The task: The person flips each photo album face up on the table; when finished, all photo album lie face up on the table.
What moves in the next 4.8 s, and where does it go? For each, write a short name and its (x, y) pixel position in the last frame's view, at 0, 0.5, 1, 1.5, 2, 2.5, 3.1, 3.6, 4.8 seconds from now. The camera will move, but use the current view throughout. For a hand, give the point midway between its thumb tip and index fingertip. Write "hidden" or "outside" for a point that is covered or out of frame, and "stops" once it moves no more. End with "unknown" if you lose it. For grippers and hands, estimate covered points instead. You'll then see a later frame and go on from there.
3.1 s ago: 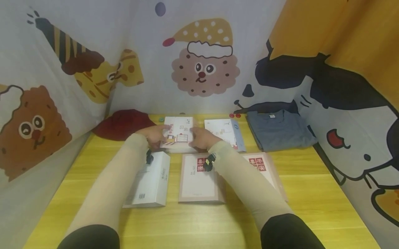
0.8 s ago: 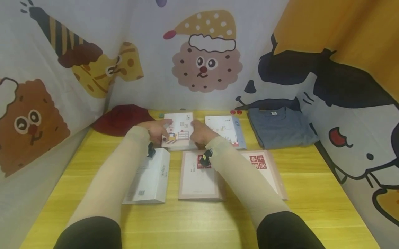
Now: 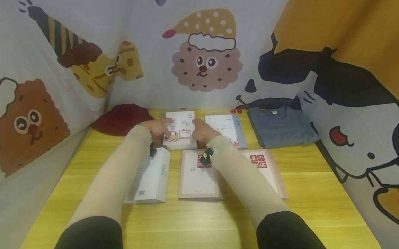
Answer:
photo album with yellow and red cartoon illustration: (180, 129) (180, 129) (180, 129) (180, 129) (179, 129) (176, 127) (173, 124) (173, 123) (175, 130)
left hand: (171, 127) (169, 125) (168, 123) (167, 123) (169, 123) (169, 120) (167, 116) (166, 106) (164, 124)
right hand: (194, 128) (195, 128) (195, 128) (195, 128) (195, 128) (191, 129) (172, 127) (170, 118) (185, 127)

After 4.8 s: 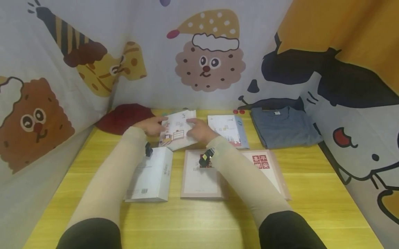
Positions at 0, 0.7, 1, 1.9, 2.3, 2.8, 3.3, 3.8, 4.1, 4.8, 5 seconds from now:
left hand: (167, 124) (169, 128) (168, 128) (168, 117) (188, 114) (210, 121) (215, 126) (214, 124) (215, 124) (217, 125) (218, 124)
right hand: (188, 127) (190, 134) (188, 134) (200, 124) (224, 121) (237, 125) (239, 129) (241, 129) (240, 128) (243, 124) (245, 125)

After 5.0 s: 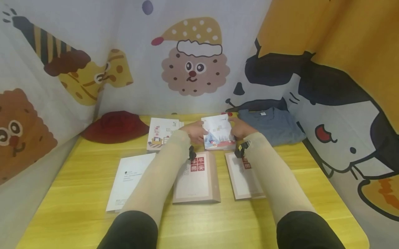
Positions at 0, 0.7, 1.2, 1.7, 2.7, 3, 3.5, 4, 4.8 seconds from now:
photo album with blue sailboat illustration: (218, 132) (221, 131) (221, 131) (217, 129) (215, 126) (215, 122) (221, 125) (220, 130) (219, 131)
left hand: (207, 127) (204, 129) (201, 129) (204, 124) (209, 112) (209, 104) (216, 114) (214, 122) (205, 128)
right hand: (233, 126) (235, 126) (235, 126) (231, 127) (214, 116) (218, 109) (226, 110) (227, 122) (229, 125)

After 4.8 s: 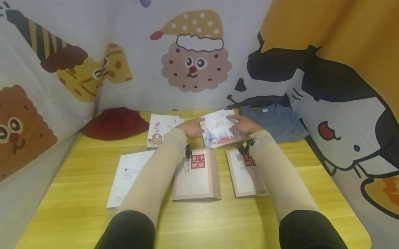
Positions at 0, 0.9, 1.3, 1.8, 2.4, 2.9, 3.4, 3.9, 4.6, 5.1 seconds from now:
left hand: (206, 125) (204, 127) (204, 127) (201, 124) (164, 128) (133, 145) (122, 162) (125, 170) stops
right hand: (230, 122) (230, 129) (231, 128) (223, 119) (200, 130) (174, 151) (153, 167) (147, 176) (156, 174) (156, 173)

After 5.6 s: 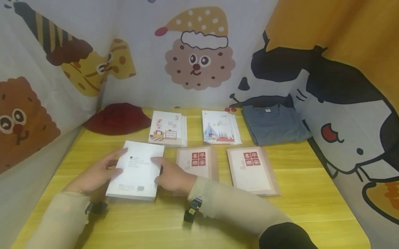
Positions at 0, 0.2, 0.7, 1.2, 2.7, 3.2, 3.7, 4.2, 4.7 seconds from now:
white photo album with black text: (136, 170) (134, 170) (134, 170) (144, 169) (143, 174) (139, 172) (137, 171) (141, 170) (141, 170)
left hand: (125, 159) (125, 158) (127, 155) (136, 155) (132, 168) (127, 166) (125, 164) (135, 155) (164, 163)
right hand: (154, 170) (152, 168) (140, 160) (139, 159) (157, 168) (153, 171) (152, 167) (172, 161) (201, 156)

